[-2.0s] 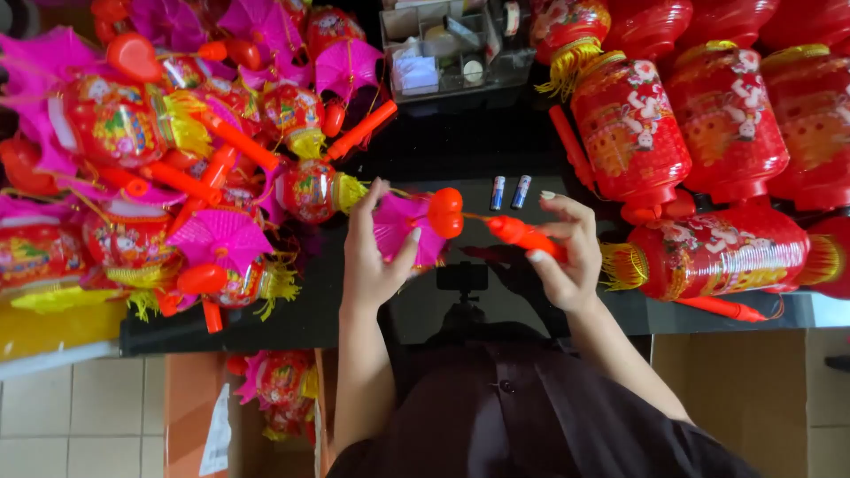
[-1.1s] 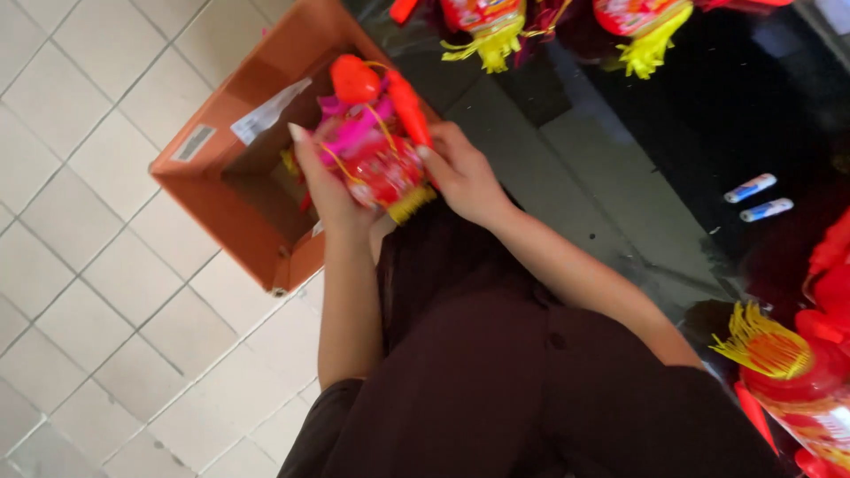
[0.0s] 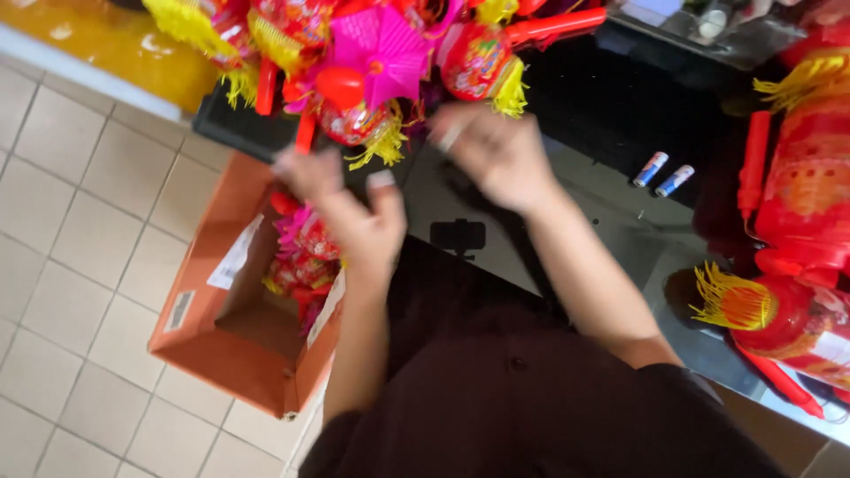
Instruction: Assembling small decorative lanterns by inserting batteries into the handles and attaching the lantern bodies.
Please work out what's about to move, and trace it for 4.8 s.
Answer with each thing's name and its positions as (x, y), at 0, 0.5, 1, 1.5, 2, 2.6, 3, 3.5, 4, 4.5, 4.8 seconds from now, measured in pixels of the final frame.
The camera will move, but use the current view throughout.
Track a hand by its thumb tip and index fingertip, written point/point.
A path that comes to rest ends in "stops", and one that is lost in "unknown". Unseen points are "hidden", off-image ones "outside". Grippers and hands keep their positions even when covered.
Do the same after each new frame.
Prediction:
small red lantern with pink canopy: hidden outside (660, 7) (773, 85) (757, 204) (696, 125) (670, 138) (659, 107) (701, 124) (719, 123) (709, 146)
red lantern handle tube: hidden hidden hidden (658, 194) (595, 202) (548, 209) (542, 209) (502, 184) (512, 187) (512, 189) (520, 189)
left hand: (377, 174)/(324, 155) (552, 118)/(553, 70) (537, 112)/(533, 58) (567, 125)/(550, 65) (610, 257)/(640, 168) (589, 177)/(583, 151) (569, 150)/(584, 129) (529, 108)/(567, 102) (549, 125)/(586, 114) (549, 117)/(591, 115) (559, 113)/(614, 115)
right hand: (448, 136)/(437, 128) outside unknown

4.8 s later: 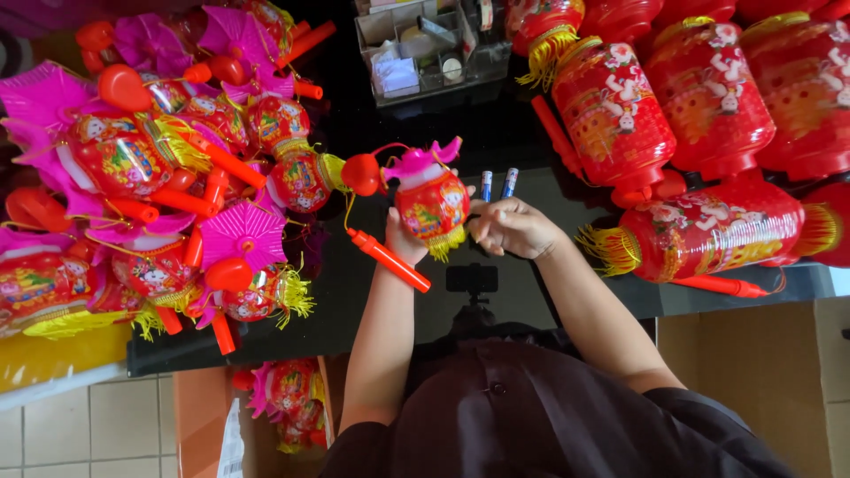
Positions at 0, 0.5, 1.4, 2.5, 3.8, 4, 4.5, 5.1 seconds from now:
small red lantern with pink canopy: (430, 202) (432, 209) (433, 183) (432, 183) (436, 185) (431, 181) (412, 182) (446, 202)
red lantern handle tube: (390, 262) (391, 263) (461, 269) (434, 253) (449, 237) (460, 239) (483, 207) (523, 169)
left hand: (384, 190)/(429, 167) (385, 199)/(439, 174) (426, 224)/(421, 200) (436, 215)/(426, 176) (445, 204)/(430, 169) (450, 210)/(423, 169) (435, 203)/(394, 168) (477, 246)/(456, 201)
right hand: (493, 212)/(478, 238) (477, 234)/(470, 268) (451, 244)/(440, 225) (465, 233)/(451, 235) (459, 232)/(453, 241) (462, 225)/(480, 253) (475, 240)/(465, 226) (472, 215)/(483, 188)

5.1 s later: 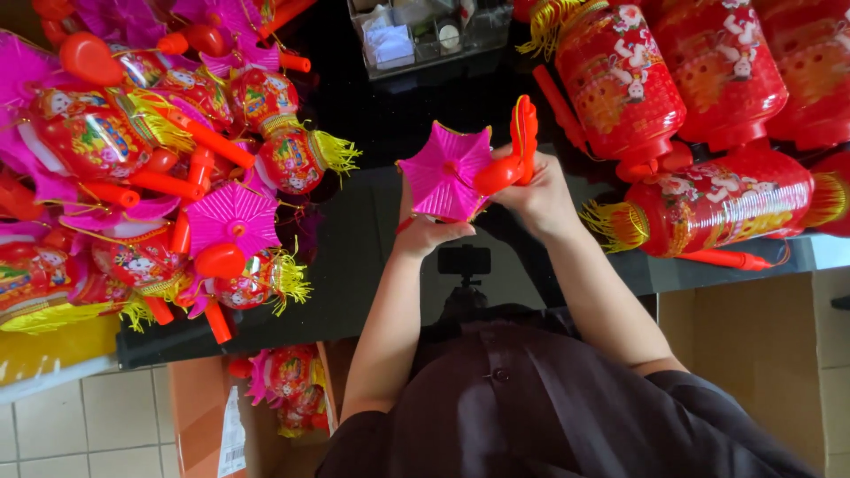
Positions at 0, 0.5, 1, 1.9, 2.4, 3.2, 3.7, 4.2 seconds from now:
small red lantern with pink canopy: (445, 179) (427, 170) (432, 158) (444, 169) (449, 168) (454, 164) (498, 119) (473, 126)
red lantern handle tube: (525, 143) (555, 127) (493, 178) (508, 146) (520, 111) (531, 112) (597, 96) (560, 117)
left hand: (478, 225)/(456, 178) (447, 213)/(424, 171) (456, 213)/(415, 155) (467, 231)/(439, 159) (482, 217)/(465, 166) (484, 217)/(475, 192) (419, 173)/(413, 160) (479, 192)/(477, 194)
right hand: (471, 193)/(483, 164) (522, 152)/(526, 151) (469, 194)/(475, 191) (462, 203)/(471, 140) (468, 162)/(484, 128) (477, 158)/(495, 140) (517, 131)/(541, 102) (476, 148)/(507, 104)

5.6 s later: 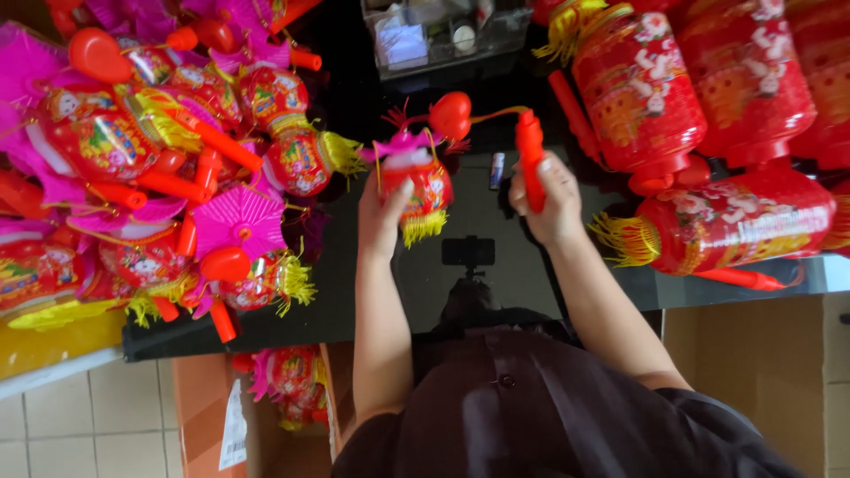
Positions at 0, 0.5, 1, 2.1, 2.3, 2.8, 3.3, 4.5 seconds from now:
small red lantern with pink canopy: (414, 183) (412, 206) (394, 202) stops
red lantern handle tube: (533, 162) (517, 182) (520, 193) (502, 194) stops
left hand: (416, 186)/(398, 159) (419, 212)/(371, 195) (519, 175)/(524, 147) (480, 182)/(489, 158) (483, 184)/(490, 161) (479, 184)/(485, 160) (474, 177)/(482, 154) (463, 171)/(471, 149)
right hand: (545, 160)/(523, 167) (522, 186)/(517, 186) (529, 180)/(509, 191) (518, 200)/(504, 217) (515, 205)/(506, 210) (510, 210)/(512, 199) (511, 207)/(524, 197) (513, 210)/(527, 205)

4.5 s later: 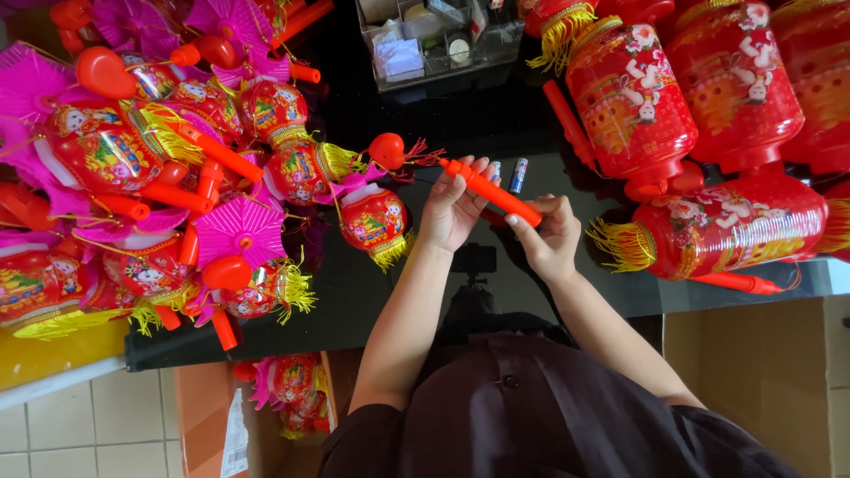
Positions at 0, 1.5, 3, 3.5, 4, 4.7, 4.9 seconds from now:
red lantern handle tube: (503, 199) (500, 202) (448, 187) (461, 191) (464, 193) (468, 192) (473, 198)
blue and white AA battery: (518, 174) (518, 174) (521, 165) (523, 186) (515, 198) (519, 160) (502, 178)
left hand: (462, 178)/(470, 156) (458, 177)/(468, 158) (436, 164)/(450, 173) (452, 167)/(466, 180) (456, 170)/(469, 181) (463, 171)/(470, 184) (471, 172)/(478, 187)
right hand: (511, 216)/(525, 211) (501, 218)/(517, 201) (482, 180)/(493, 167) (502, 159)/(505, 132) (480, 182)/(475, 163) (519, 158)/(508, 142) (488, 181)/(492, 157)

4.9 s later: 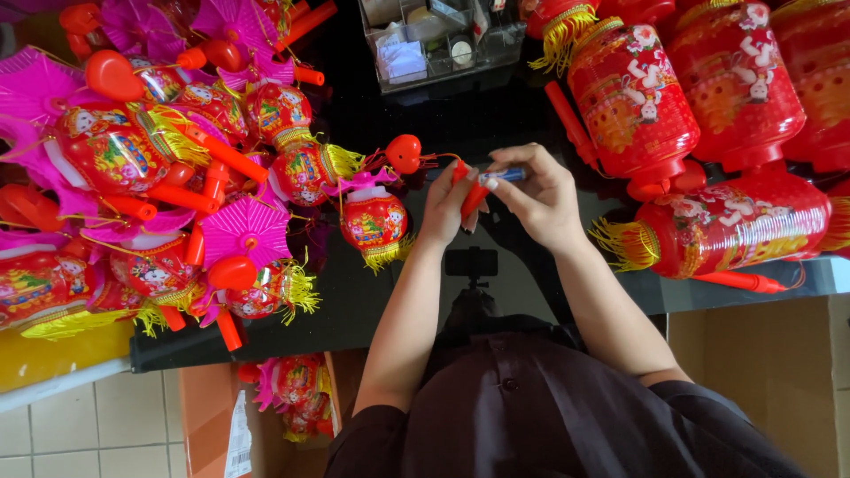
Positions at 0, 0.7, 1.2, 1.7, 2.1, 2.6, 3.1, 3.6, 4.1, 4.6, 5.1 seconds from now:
red lantern handle tube: (475, 197) (479, 196) (498, 183) (494, 202) (485, 194) (487, 185) (487, 189) (495, 186) (485, 181) stops
blue and white AA battery: (505, 175) (493, 176) (517, 153) (480, 169) hidden hidden hidden hidden hidden hidden hidden
left hand: (473, 171)/(480, 185) (476, 173)/(481, 190) (472, 164)/(500, 172) (460, 164)/(470, 148) (464, 166)/(470, 157) (472, 168)/(471, 143) (478, 171)/(473, 150) (477, 168)/(474, 144) (480, 169)/(474, 145) (479, 173)/(474, 146) (479, 171)/(472, 152)
right hand: (491, 179)/(495, 155) (493, 178)/(479, 152) (495, 186)/(489, 174) (487, 198)/(484, 202) (480, 207)/(482, 198) (485, 197)/(485, 189) (483, 202)/(495, 182) (485, 196)/(499, 178) (493, 193)/(494, 172) (490, 198)/(493, 184) (487, 197)/(492, 182)

